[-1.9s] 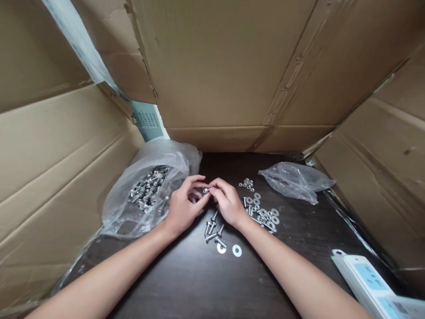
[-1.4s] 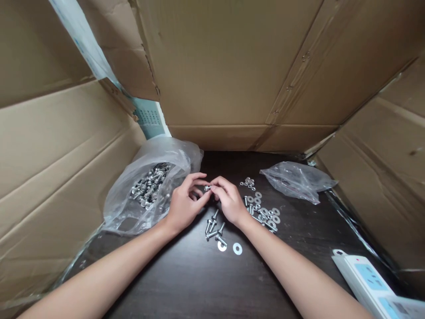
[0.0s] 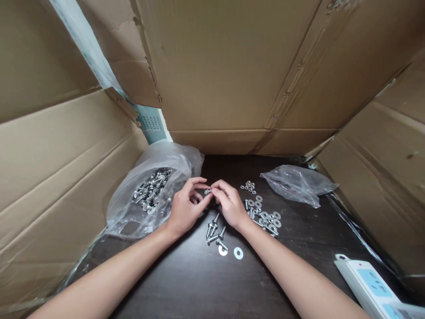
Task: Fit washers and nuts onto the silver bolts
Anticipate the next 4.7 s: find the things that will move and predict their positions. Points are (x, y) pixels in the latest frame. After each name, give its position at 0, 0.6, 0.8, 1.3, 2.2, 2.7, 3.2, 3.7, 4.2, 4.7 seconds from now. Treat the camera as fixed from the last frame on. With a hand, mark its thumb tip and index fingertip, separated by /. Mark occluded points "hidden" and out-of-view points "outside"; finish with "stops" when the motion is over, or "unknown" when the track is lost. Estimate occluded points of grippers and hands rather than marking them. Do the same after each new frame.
left hand: (211, 194)/(206, 181) (211, 194)/(206, 181) (211, 195)/(207, 181) (210, 195)/(206, 181) (211, 195)/(207, 181) (211, 196)/(208, 182) (211, 197)/(208, 183) (210, 196)/(207, 182) (211, 195)/(208, 182) (214, 195)/(213, 188)

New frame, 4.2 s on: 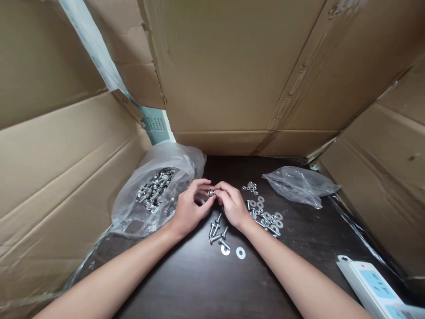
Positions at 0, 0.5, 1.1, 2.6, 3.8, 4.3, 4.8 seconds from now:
left hand: (214, 196)/(210, 182) (216, 196)/(215, 188) stops
right hand: (216, 189)/(215, 197) (218, 184)/(221, 198) (218, 187)/(215, 193) (220, 187)/(218, 190) (222, 191)/(211, 187) (223, 191)/(218, 193) (222, 190)/(218, 197)

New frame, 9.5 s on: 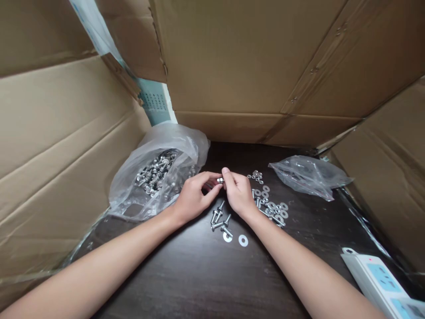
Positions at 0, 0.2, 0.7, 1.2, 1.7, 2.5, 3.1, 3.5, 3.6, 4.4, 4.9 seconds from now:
silver bolt with washer and nut: (220, 180) (217, 182) (217, 181) (218, 180) (217, 181) (218, 182) (218, 182) (217, 183) (217, 184) (150, 160) hidden
left hand: (219, 186)/(223, 180) (218, 185)/(222, 180) (218, 185)/(222, 181) (218, 185)/(222, 180) (219, 186)/(223, 181) (218, 186)/(222, 180) (219, 186)/(222, 181) (218, 188)/(222, 183) (218, 188)/(222, 183) (155, 162)/(153, 160) (221, 205)/(222, 203)
right hand: (222, 172)/(227, 189) (220, 177)/(224, 189) (220, 176)/(225, 191) (220, 175)/(224, 190) (220, 177)/(225, 189) (220, 178)/(225, 190) (220, 180)/(225, 191) (217, 179)/(223, 191) (216, 178)/(223, 191) (221, 172)/(222, 193) (238, 160)/(230, 180)

